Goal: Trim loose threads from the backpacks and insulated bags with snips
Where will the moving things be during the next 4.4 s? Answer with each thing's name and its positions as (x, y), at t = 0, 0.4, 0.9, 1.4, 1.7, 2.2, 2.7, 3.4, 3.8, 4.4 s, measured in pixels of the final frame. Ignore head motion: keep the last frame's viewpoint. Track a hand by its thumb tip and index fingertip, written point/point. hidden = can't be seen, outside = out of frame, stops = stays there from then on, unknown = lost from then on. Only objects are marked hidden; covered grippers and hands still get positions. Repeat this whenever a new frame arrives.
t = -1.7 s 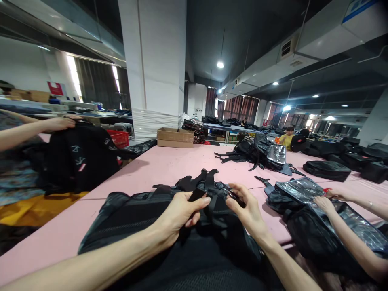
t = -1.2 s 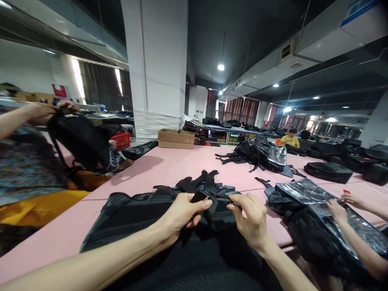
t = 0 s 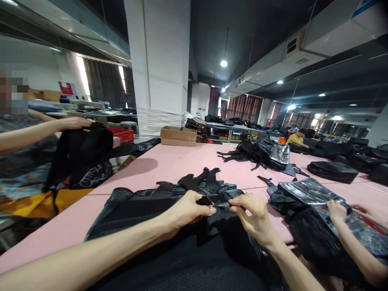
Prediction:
left hand: (218, 210)/(213, 211) (222, 212)/(214, 217) (224, 203)/(218, 206) (219, 198)/(214, 208) (220, 199)/(213, 210) (220, 203)/(214, 214) (221, 206)/(215, 219) (225, 208)/(221, 221) (219, 199)/(215, 202) (222, 203)/(217, 207)
right hand: (234, 206)/(231, 205) (236, 204)/(233, 202) (224, 198)/(221, 201) (233, 204)/(231, 201) (233, 203)/(231, 202) (233, 204)/(231, 203) (232, 203)/(229, 200) (224, 204)/(222, 206) (231, 203)/(229, 197) (228, 201)/(224, 198)

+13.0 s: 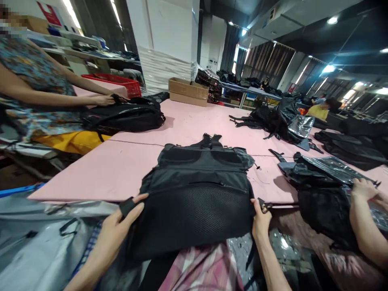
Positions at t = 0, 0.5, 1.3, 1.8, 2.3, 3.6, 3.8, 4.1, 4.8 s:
black backpack with mesh panel: (195, 196) (197, 199) (200, 220) (199, 208) (198, 207) (203, 202) (203, 203) stops
small metal thread snips: (262, 206) (361, 169) (269, 235) (263, 214) (248, 217) (250, 208) (248, 209) (252, 207) (253, 212)
right hand: (256, 200)/(253, 200) (345, 156)/(341, 151) (258, 222)/(240, 216) (257, 216)/(257, 207) (250, 220)/(247, 216) (254, 213)/(250, 209) (254, 214)/(250, 208) (257, 214)/(252, 207) (259, 216)/(255, 213)

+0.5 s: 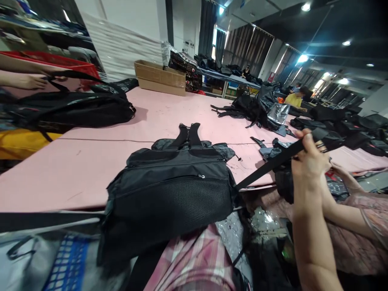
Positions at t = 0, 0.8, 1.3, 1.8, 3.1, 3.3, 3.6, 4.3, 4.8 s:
black backpack with mesh panel: (175, 190) (173, 208) (175, 198) (174, 196) (180, 192) (179, 192) stops
small metal thread snips: (318, 145) (242, 210) (239, 194) (225, 198) (227, 191) (226, 191) (229, 190) (231, 194) (233, 194)
right hand: (306, 134)/(304, 131) (231, 201)/(216, 199) (234, 197)/(234, 189) (227, 201)/(225, 198) (231, 195)/(227, 192) (231, 195)/(228, 191) (234, 195)/(230, 190) (236, 196)/(232, 194) (238, 196)/(234, 195)

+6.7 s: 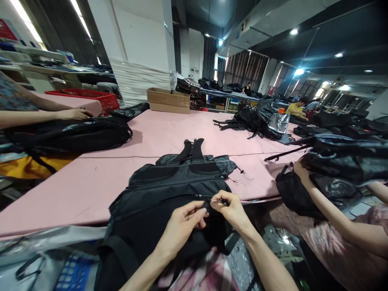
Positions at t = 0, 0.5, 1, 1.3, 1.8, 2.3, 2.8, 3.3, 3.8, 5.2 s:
small metal thread snips: (223, 201) (219, 202) (223, 199) (220, 203) (226, 207) (220, 214) (222, 205) (223, 215) (218, 214) (232, 208)
left hand: (211, 209)/(210, 209) (206, 199)/(205, 206) (209, 202)/(207, 210) (210, 204)/(208, 213) (210, 212)/(207, 221) (210, 210)/(211, 223) (203, 213)/(206, 210) (202, 215)/(206, 211) (206, 217)/(209, 216) (218, 206)/(220, 202)
right hand: (209, 202)/(209, 206) (223, 204)/(220, 201) (225, 201)/(223, 197) (224, 204)/(221, 200) (227, 209)/(224, 204) (214, 213)/(213, 212) (219, 210)/(219, 199) (216, 214)/(213, 211) (214, 216)/(211, 212) (222, 206)/(227, 199)

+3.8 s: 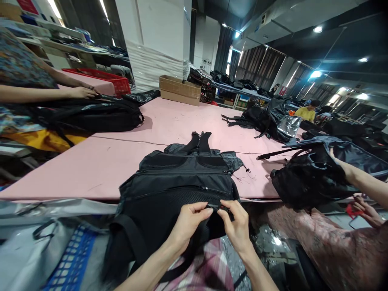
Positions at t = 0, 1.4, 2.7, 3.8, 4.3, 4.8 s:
black backpack with mesh panel: (181, 194) (183, 196) (186, 195) (188, 202) (183, 203) (186, 207)
small metal thread snips: (226, 209) (236, 205) (238, 209) (244, 216) (242, 219) (241, 223)
left hand: (216, 210)/(217, 209) (224, 201)/(226, 198) (225, 200)/(220, 201) (125, 187)/(126, 184) (142, 188)/(141, 190) (143, 187)/(143, 191)
right hand: (222, 210)/(219, 206) (227, 202)/(232, 196) (228, 205)/(229, 202) (233, 211)/(236, 209) unknown

